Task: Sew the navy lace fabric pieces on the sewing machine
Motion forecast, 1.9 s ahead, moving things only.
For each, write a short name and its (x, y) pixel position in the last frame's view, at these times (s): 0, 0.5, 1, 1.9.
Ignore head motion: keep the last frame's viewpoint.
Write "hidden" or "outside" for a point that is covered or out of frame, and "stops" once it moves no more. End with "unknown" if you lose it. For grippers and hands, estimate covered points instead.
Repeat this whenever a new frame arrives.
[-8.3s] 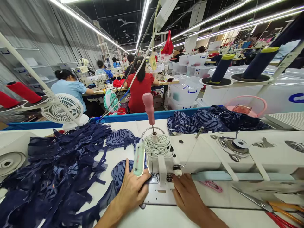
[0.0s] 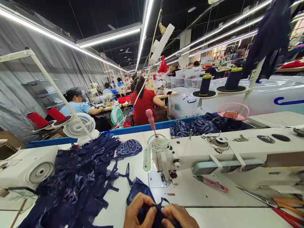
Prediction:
navy lace bra piece: hidden (146, 204) (118, 207) (137, 184)

